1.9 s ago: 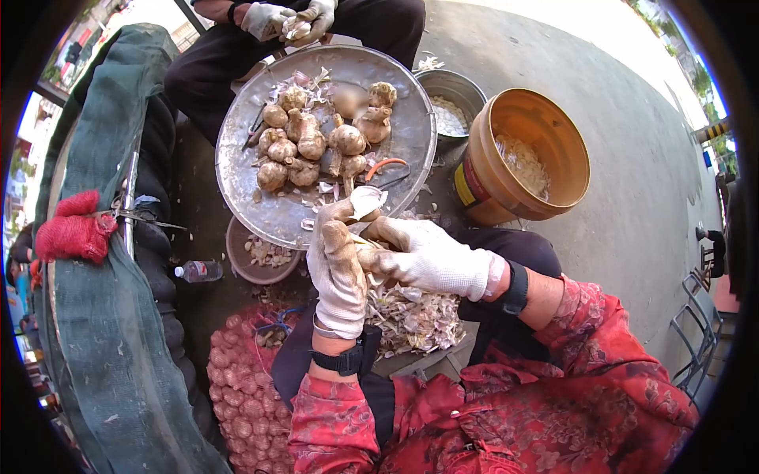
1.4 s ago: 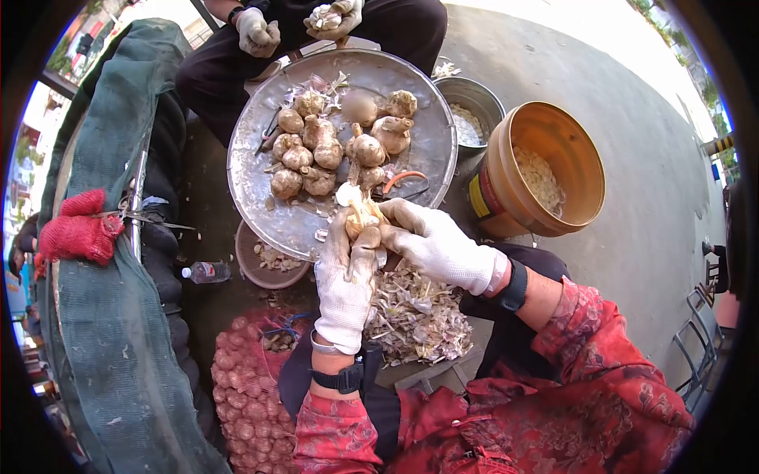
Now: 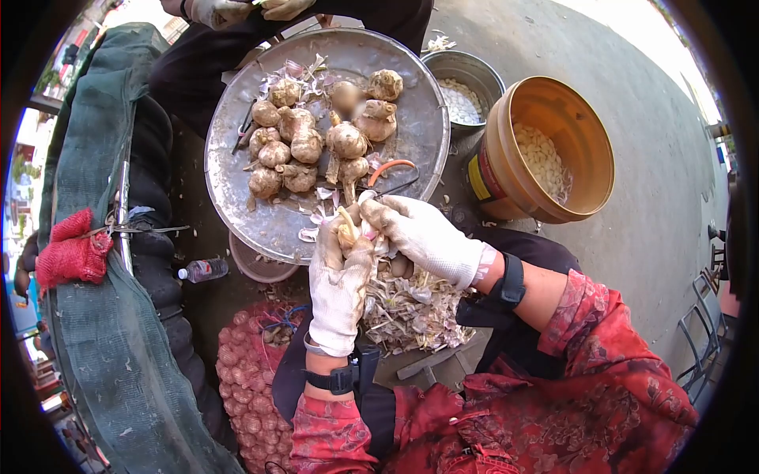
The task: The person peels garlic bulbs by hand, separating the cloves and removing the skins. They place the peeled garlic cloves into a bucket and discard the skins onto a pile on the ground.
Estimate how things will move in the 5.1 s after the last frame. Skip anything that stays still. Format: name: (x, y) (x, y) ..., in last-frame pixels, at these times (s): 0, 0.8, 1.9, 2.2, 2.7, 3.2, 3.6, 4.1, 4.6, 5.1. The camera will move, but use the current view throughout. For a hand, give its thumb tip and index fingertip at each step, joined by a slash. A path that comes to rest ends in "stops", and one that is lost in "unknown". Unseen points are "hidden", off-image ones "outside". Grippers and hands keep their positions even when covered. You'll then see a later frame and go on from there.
partly peeled garlic bulb: (352, 235) (337, 231) (351, 248) (353, 247) (348, 243) (344, 241) (348, 247) (342, 242) stops
left hand: (365, 237)/(361, 210) (351, 234)/(343, 217) (354, 240)/(367, 245) (338, 238)/(362, 237) (342, 242)/(353, 225) (345, 231)/(352, 229) (365, 240)/(360, 235) (331, 231)/(340, 223) (324, 238)/(337, 226) (341, 237)/(344, 227)
right hand: (369, 210)/(367, 230) (366, 234)/(365, 226) (369, 225)/(362, 236) (367, 222)/(357, 229) (363, 230)/(359, 229) (364, 221)/(360, 230) (369, 231)/(362, 232) (368, 234)/(354, 224) (363, 228)/(354, 216) (370, 235)/(368, 225)

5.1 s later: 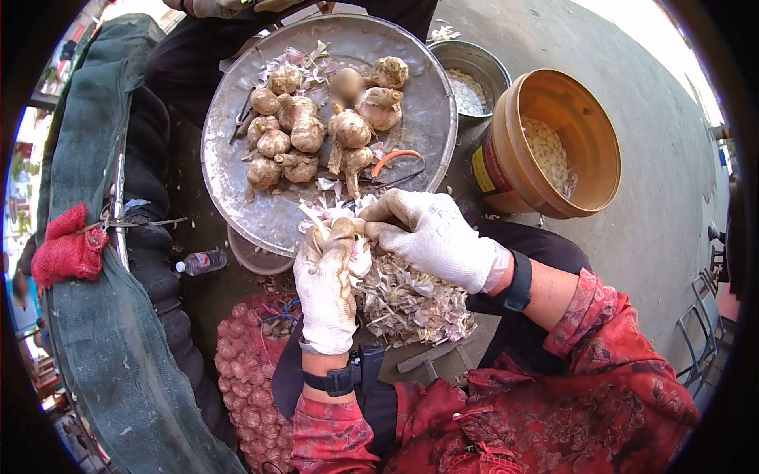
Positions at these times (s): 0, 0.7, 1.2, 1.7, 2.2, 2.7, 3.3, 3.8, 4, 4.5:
partly peeled garlic bulb: (345, 238) (344, 236) (332, 243) (337, 248) (346, 249) (349, 247) (362, 252) (396, 281) (391, 289) (372, 246)
left hand: (345, 231)/(347, 221) (347, 230)/(350, 217) (339, 235)/(341, 221) (353, 244)/(355, 229) (359, 246)/(357, 234) (367, 244)/(368, 235) (377, 247)/(355, 203) (418, 282)/(399, 220) (410, 286)/(393, 226) (372, 257)/(372, 230)
right hand: (374, 230)/(372, 219) (386, 192)/(386, 222) (386, 184)/(376, 193) (362, 225)/(358, 229) (368, 228)/(366, 232) (369, 213)/(366, 229) (580, 92)/(558, 91) (404, 286)/(407, 261) (392, 290)/(388, 275) (380, 228)/(377, 239)

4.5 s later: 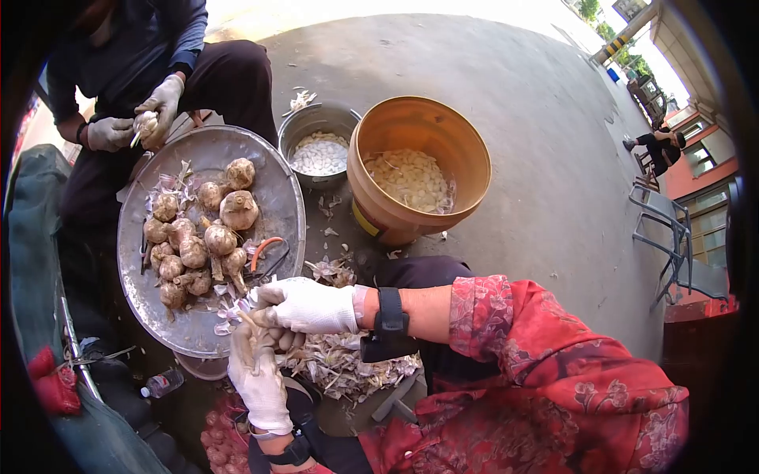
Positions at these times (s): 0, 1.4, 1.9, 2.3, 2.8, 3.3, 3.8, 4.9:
partly peeled garlic bulb: (260, 331) (245, 332) (247, 349) (250, 353) hidden hidden hidden hidden
left hand: (265, 339)/(257, 318) (236, 330)/(242, 311) (232, 337)/(235, 323) (217, 335)/(243, 327) (255, 338)/(264, 325) (253, 332)/(247, 309) (259, 332)/(264, 320) (247, 328)/(252, 323)
right hand: (255, 315)/(262, 324) (247, 294)/(257, 311) (246, 293)/(255, 317) (247, 299)/(257, 322) (246, 284)/(257, 308) (250, 311)/(257, 321) (254, 319)/(258, 321) (256, 326)/(253, 323)

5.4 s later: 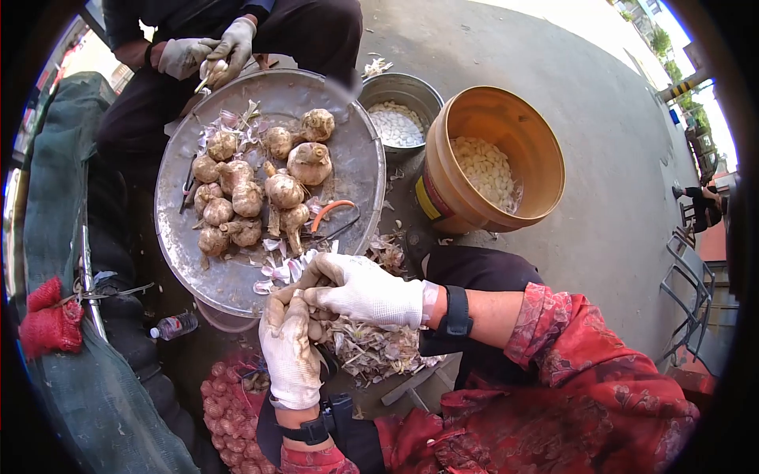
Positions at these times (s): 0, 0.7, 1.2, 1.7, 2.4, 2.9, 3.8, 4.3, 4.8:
garlic clove: (299, 294) (309, 274) (299, 287) (301, 286) (297, 285) (306, 291) (304, 298) (303, 302) (301, 286)
left hand: (298, 295)/(305, 288) (283, 290)/(284, 272) (300, 301)/(290, 277) (299, 294)/(302, 278) (289, 292)/(295, 276) (288, 294)/(304, 285) (295, 288)/(310, 296) (282, 294)/(320, 273) (280, 286)/(307, 283)
right hand: (307, 294)/(308, 289) (320, 252)/(300, 263) (304, 284)/(307, 294) (311, 283)/(310, 293) (306, 285)/(311, 288) (314, 290)/(317, 300) (311, 279)/(309, 281) (311, 285)/(308, 288) (307, 279)/(300, 284)

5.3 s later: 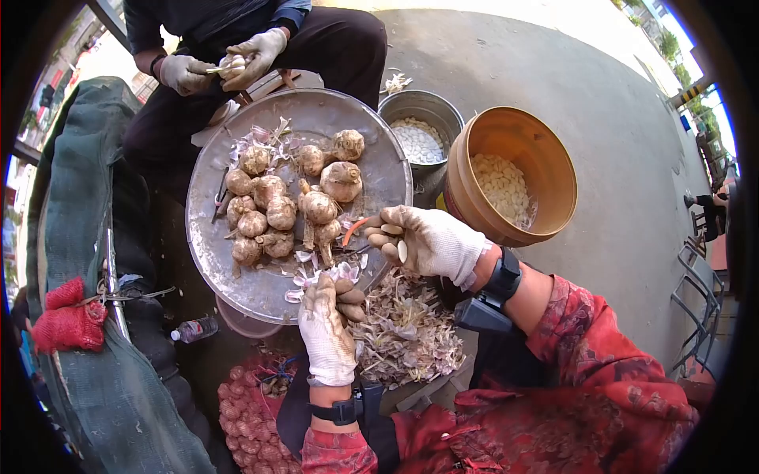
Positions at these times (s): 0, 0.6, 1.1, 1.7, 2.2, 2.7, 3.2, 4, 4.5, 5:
whole garlic bulb with stem: (318, 206) (318, 206) (318, 206) (287, 219) (270, 270) (321, 323) (373, 382) (412, 437) (444, 435) (455, 434)
orange-handled cutting tool: (355, 230) (355, 230) hidden hidden (343, 260) (405, 325) (423, 386) (452, 439) hidden hidden
left hand: (320, 284)/(331, 278) (349, 270)/(362, 272) (308, 249)/(296, 219) (298, 219)/(265, 207) (240, 276)/(247, 255) (284, 312)/(315, 287) (339, 381)/(377, 359) (378, 447)/(410, 413) (426, 453)/(432, 418) (426, 440)/(449, 416)
right hand: (389, 210)/(373, 220) (431, 97)/(418, 102) (361, 262)/(345, 244) (363, 256)/(362, 252) (370, 268)/(363, 256) (388, 313)/(386, 318) (424, 385)/(419, 386) (454, 439)/(447, 435) (464, 454)/(462, 435) (471, 458)/(457, 449)

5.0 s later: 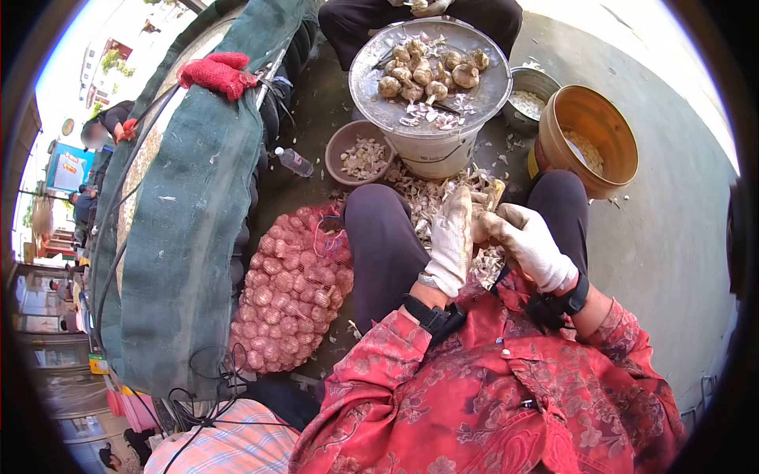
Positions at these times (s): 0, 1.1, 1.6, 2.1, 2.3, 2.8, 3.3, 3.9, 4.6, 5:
whole garlic bulb with stem: (479, 222) (429, 202) (455, 226) (472, 234) (475, 239) (475, 236) (457, 220) (453, 228) (464, 233) (469, 237)
left hand: (458, 192)/(481, 199) (407, 169)/(441, 177) (439, 188)/(470, 204) (459, 199)/(482, 207) (486, 225)/(485, 218) (474, 208)/(485, 219) (442, 191)/(467, 196) (439, 191)/(470, 206) (447, 199)/(471, 214) (452, 199)/(481, 214)
right hand: (487, 218)/(477, 222) (482, 252)/(481, 244) (491, 227)/(492, 231) (495, 231)/(484, 226) (487, 240)/(478, 233) (481, 230)/(470, 239) (472, 267)/(478, 259) (484, 234)/(485, 239) (483, 243)/(485, 243) (479, 242)/(470, 248)

